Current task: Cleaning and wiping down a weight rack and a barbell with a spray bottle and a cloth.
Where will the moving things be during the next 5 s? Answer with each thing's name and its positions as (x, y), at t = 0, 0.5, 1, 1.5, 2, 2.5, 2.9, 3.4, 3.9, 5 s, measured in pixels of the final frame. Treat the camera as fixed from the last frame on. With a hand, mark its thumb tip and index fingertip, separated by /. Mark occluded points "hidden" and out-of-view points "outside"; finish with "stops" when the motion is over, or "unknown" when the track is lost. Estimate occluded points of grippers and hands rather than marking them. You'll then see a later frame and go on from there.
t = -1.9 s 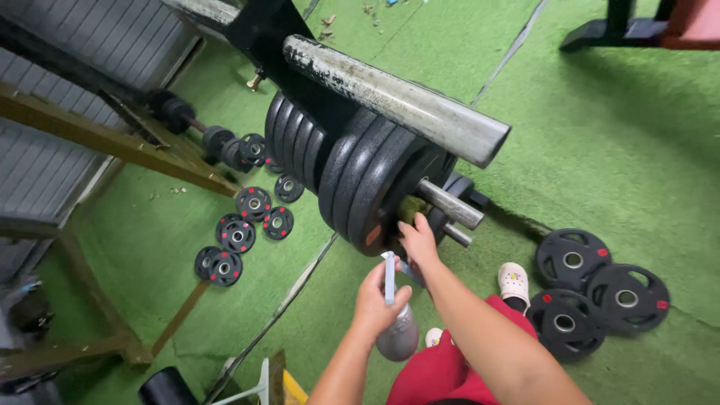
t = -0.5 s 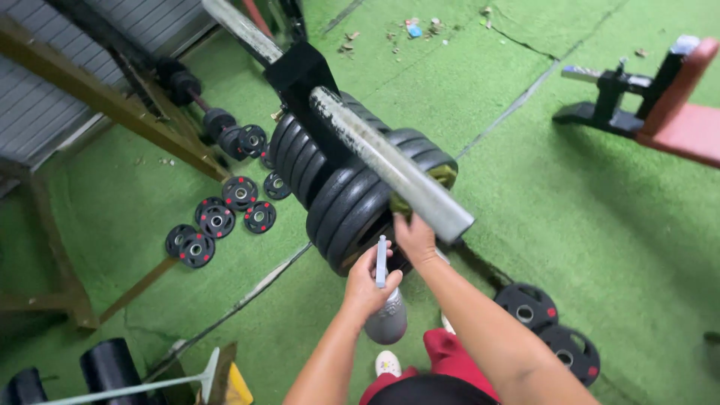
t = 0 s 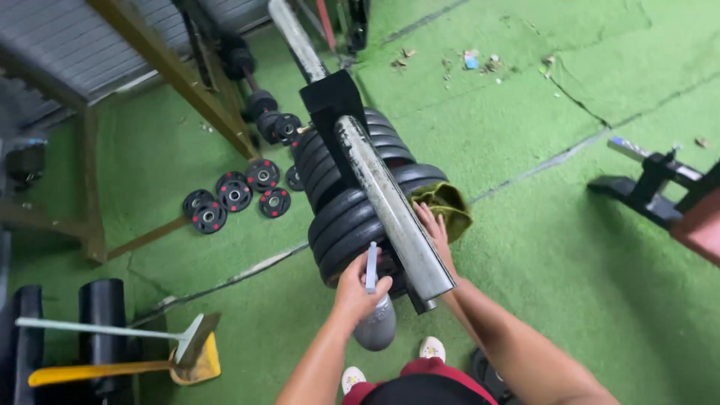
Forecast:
translucent grey spray bottle: (375, 313) (346, 311) (249, 307) (98, 322) (61, 245) (85, 123) (47, 32) outside outside outside
olive green cloth: (446, 209) (434, 203) (278, 255) (146, 235) (90, 183) (131, 86) outside outside outside outside
left hand: (388, 282)/(376, 251) (361, 277)/(346, 246) (259, 274)/(243, 246) (111, 298)/(120, 264) (59, 222)/(70, 199) (94, 100)/(92, 82) (38, 5)/outside outside outside outside
right hand: (427, 219)/(427, 211) (402, 224)/(404, 209) (276, 250)/(279, 230) (154, 216)/(152, 211) (86, 159)/(87, 160) (134, 79)/(133, 85) outside outside outside outside

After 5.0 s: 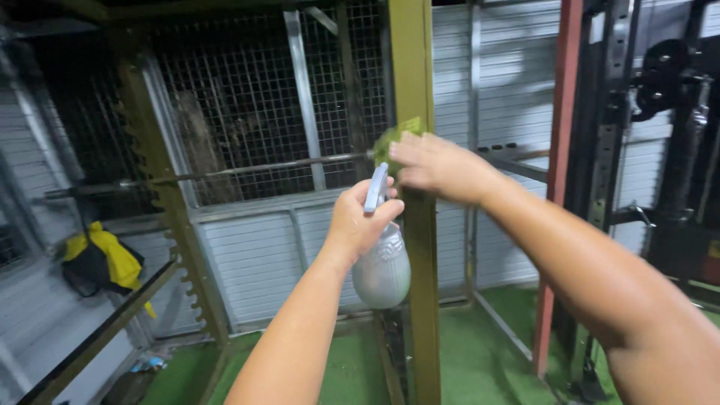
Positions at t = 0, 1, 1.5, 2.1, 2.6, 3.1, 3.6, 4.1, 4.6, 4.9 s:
translucent grey spray bottle: (381, 256) (386, 242) (395, 227) (394, 275) (397, 344) (395, 355) (378, 335) (382, 383) (375, 397) (376, 379)
olive green cloth: (398, 144) (409, 135) (395, 25) (400, 152) (404, 271) (395, 272) (426, 227) (459, 373) (437, 403) (436, 349)
left hand: (399, 205)/(391, 185) (407, 185)/(398, 169) (417, 173)/(407, 161) (411, 225)/(400, 209) (406, 299)/(392, 281) (406, 311)/(393, 291) (398, 299)/(393, 277) (411, 353)/(413, 334) (401, 369)/(405, 349) (402, 351)/(404, 330)
right hand: (416, 183)/(410, 177) (429, 159)/(414, 144) (411, 50)/(401, 27) (421, 173)/(407, 162) (421, 304)/(404, 297) (410, 310)/(399, 301) (431, 250)/(425, 232) (455, 380)/(468, 375) (424, 401)/(443, 396) (427, 356)/(440, 345)

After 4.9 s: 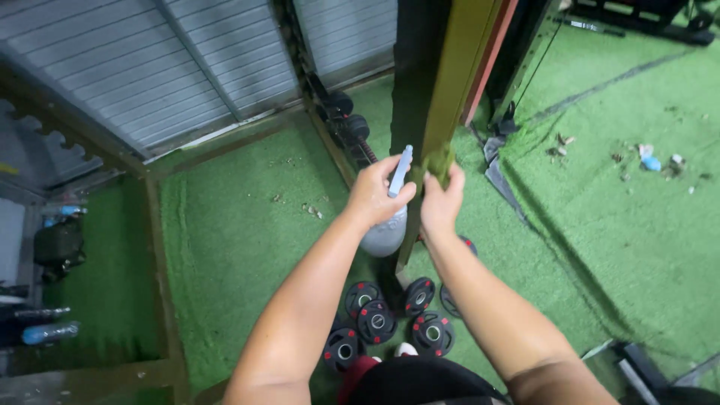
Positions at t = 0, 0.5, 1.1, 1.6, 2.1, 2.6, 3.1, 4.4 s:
translucent grey spray bottle: (386, 220) (371, 197) (385, 135) (373, 172) (368, 191) (375, 186) (389, 142) outside
olive green cloth: (436, 165) (438, 117) outside (454, 190) (451, 129) (445, 26) (468, 37) hidden
left hand: (412, 186)/(408, 159) (397, 154)/(391, 124) (427, 78)/(424, 31) (413, 126)/(416, 100) (407, 154)/(409, 126) (412, 139)/(411, 112) (436, 90)/(443, 52) outside
right hand: (428, 176)/(441, 160) (420, 145)/(413, 124) outside (467, 187)/(460, 164) unknown

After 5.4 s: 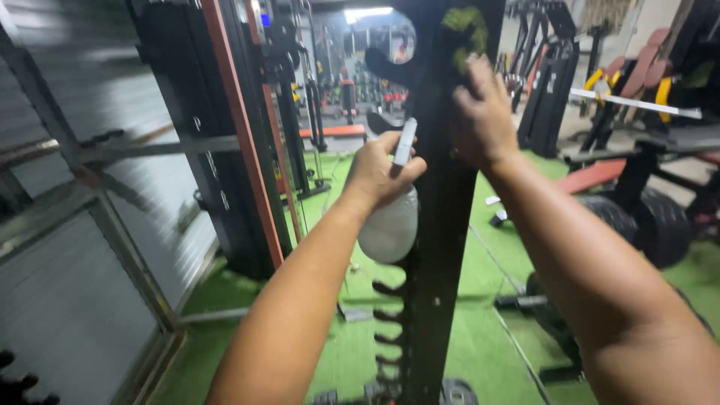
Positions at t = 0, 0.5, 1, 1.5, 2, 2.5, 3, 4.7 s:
translucent grey spray bottle: (389, 214) (385, 253) (371, 247) (350, 222) (333, 256) (332, 250) (325, 182) (334, 113)
olive green cloth: (465, 39) (432, 198) (443, 213) (443, 153) (441, 230) (443, 245) (408, 124) outside
left hand: (419, 161)/(409, 146) (411, 205)/(404, 192) (400, 207)/(400, 195) (379, 191)/(390, 175) (361, 235)/(375, 223) (360, 225)/(375, 212) (345, 145)/(360, 130) (347, 62)/(353, 61)
right hand: (461, 101)/(456, 86) (443, 224)/(431, 212) (418, 235)/(436, 207) (417, 182)/(442, 159) (430, 234)/(448, 226) (432, 253)/(446, 239) (407, 146)/(403, 124) outside

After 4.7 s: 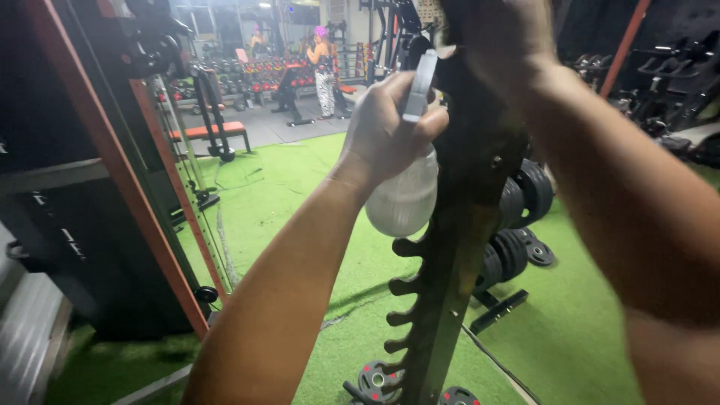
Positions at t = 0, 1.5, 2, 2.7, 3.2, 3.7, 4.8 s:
translucent grey spray bottle: (403, 174) (396, 121) (396, 145) (381, 226) (379, 273) (374, 310) (360, 364)
olive green cloth: (464, 23) (489, 74) (471, 82) (449, 91) (434, 128) (452, 244) (455, 221)
left hand: (441, 109)/(428, 104) (443, 30)/(433, 8) (451, 61)/(433, 56) (414, 163)/(406, 142) (419, 215)/(407, 196) (409, 255)/(405, 224) (383, 305)/(375, 269)
right hand: (459, 3)/(460, 2) (433, 12)/outside unknown

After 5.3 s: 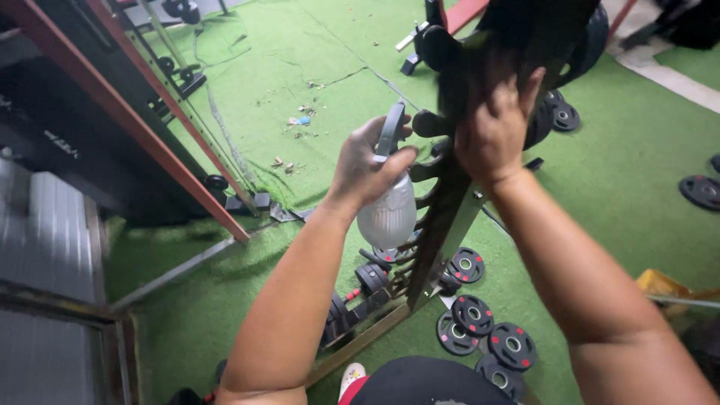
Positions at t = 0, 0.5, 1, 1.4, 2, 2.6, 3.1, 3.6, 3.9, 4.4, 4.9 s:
translucent grey spray bottle: (387, 200) (378, 193) (357, 193) (356, 200) (378, 222) (396, 227) (401, 235) (397, 242) (381, 243) (365, 246) (360, 249)
olive green cloth: (472, 79) (461, 136) (454, 108) (444, 164) (444, 177) (460, 148) (458, 156) (462, 151) (443, 192) (434, 171) (422, 233)
left hand: (412, 152)/(405, 120) (404, 148)/(403, 118) (387, 158)/(396, 129) (385, 166)/(397, 140) (405, 188)/(411, 163) (422, 192)/(422, 164) (430, 199)/(429, 175) (421, 209)/(423, 185) (408, 211)/(410, 190) (392, 218)/(398, 198) (388, 228)/(393, 206)
right hand: (469, 108)/(468, 75) (474, 156)/(487, 111) (457, 119)/(459, 90) (463, 171)/(470, 145) (437, 184)/(458, 160) (464, 156)/(460, 136) (455, 175)/(450, 149) (465, 177)/(471, 151) (438, 204)/(448, 185) (434, 186)/(449, 178) (432, 238)/(438, 224)

